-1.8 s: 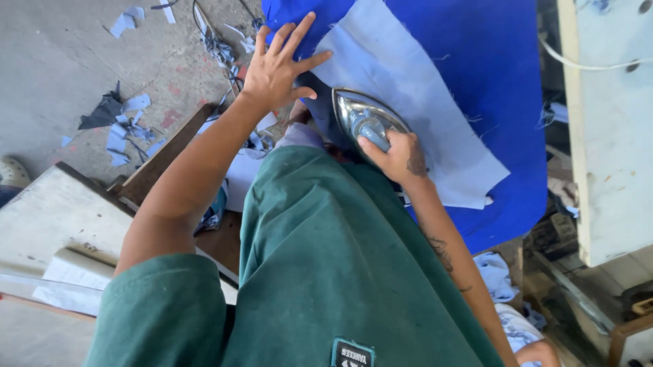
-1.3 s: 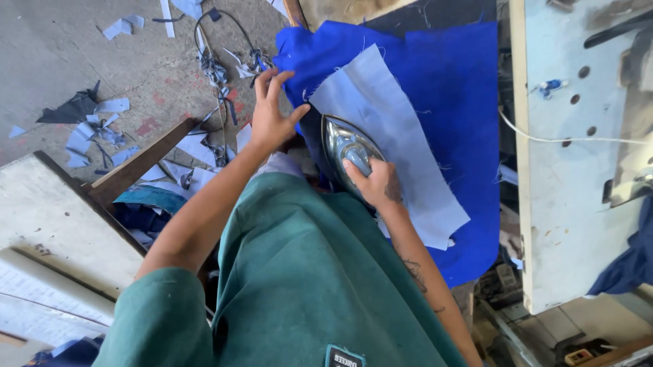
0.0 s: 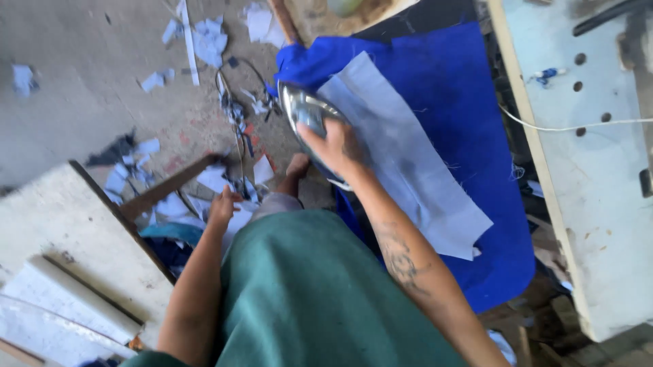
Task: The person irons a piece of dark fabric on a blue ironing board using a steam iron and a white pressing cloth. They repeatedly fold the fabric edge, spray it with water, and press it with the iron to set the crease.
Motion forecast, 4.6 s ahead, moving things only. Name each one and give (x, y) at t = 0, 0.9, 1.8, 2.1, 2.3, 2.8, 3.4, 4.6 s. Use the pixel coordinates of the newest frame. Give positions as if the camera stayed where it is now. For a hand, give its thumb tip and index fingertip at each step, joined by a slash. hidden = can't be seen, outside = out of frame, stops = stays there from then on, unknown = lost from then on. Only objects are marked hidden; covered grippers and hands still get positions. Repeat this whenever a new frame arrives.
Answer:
steam iron: (314, 124) (410, 349) (396, 233) (394, 227) (397, 238) (394, 250) (387, 192) (342, 130)
light blue and navy fabric panel: (396, 161) (396, 161) (396, 161) (396, 161) (396, 161) (396, 161) (384, 145) (383, 140)
left hand: (226, 180)/(242, 192) (392, 235)/(413, 216) (352, 179)/(361, 149) (352, 177)/(359, 146) (353, 176)/(360, 145) (348, 172)/(357, 144) (315, 129)/(302, 125) (303, 133)/(297, 135)
right hand: (298, 120)/(317, 133) (420, 345)/(413, 361) (396, 224)/(401, 246) (390, 224)/(398, 245) (393, 235)/(401, 257) (389, 253)/(393, 268) (386, 187)/(400, 215) (335, 130)/(353, 151)

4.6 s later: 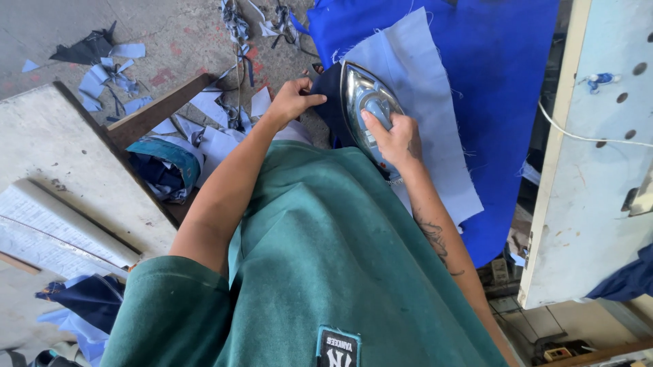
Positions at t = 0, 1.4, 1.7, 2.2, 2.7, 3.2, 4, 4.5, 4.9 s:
steam iron: (373, 114) (409, 184) (411, 194) (394, 199) (408, 259) (412, 230) (406, 254) (400, 201) (405, 220)
light blue and navy fabric panel: (404, 117) (401, 138) (401, 138) (401, 138) (401, 138) (398, 142) (397, 146) (403, 147) (408, 140)
left hand: (325, 98)/(317, 98) (307, 71)/(304, 56) (367, 109)/(373, 77) (372, 114)/(375, 79) (389, 184)/(400, 181) (369, 197)/(372, 196) (346, 118)/(328, 111) (345, 113)/(337, 112) (335, 101)/(327, 100)
right hand: (366, 112)/(379, 139) (394, 198)/(397, 203) (408, 199)/(414, 222) (376, 206)/(395, 225) (410, 263)/(404, 278) (409, 232)/(408, 249) (402, 252)/(402, 275) (390, 208)/(396, 225) (408, 216)/(406, 240)

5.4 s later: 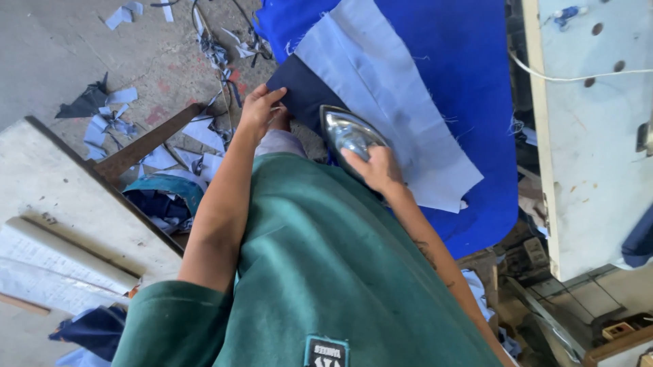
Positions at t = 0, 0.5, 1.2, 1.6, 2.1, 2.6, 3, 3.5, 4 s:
steam iron: (354, 141) (355, 122) (319, 84) (335, 94) (344, 111) (324, 95) (291, 81) (355, 132) (526, 269)
light blue and navy fabric panel: (374, 107) (378, 100) (379, 92) (390, 92) (382, 102) (382, 104) (384, 114) stops
left hand: (290, 90)/(283, 89) (285, 80)/(278, 73) (279, 86)/(277, 82) (299, 58)/(289, 49) (296, 68)/(283, 45) (282, 77)/(276, 51) (227, 81)/(219, 72) (228, 152)/(229, 152) (269, 147)/(266, 148)
right hand: (345, 152)/(364, 167) (354, 127)/(369, 155) (317, 87)/(335, 114) (338, 92)/(349, 122) (342, 116)/(356, 142) (323, 101)/(340, 128) (280, 87)/(307, 108) (365, 136)/(359, 144) (492, 261)/(504, 268)

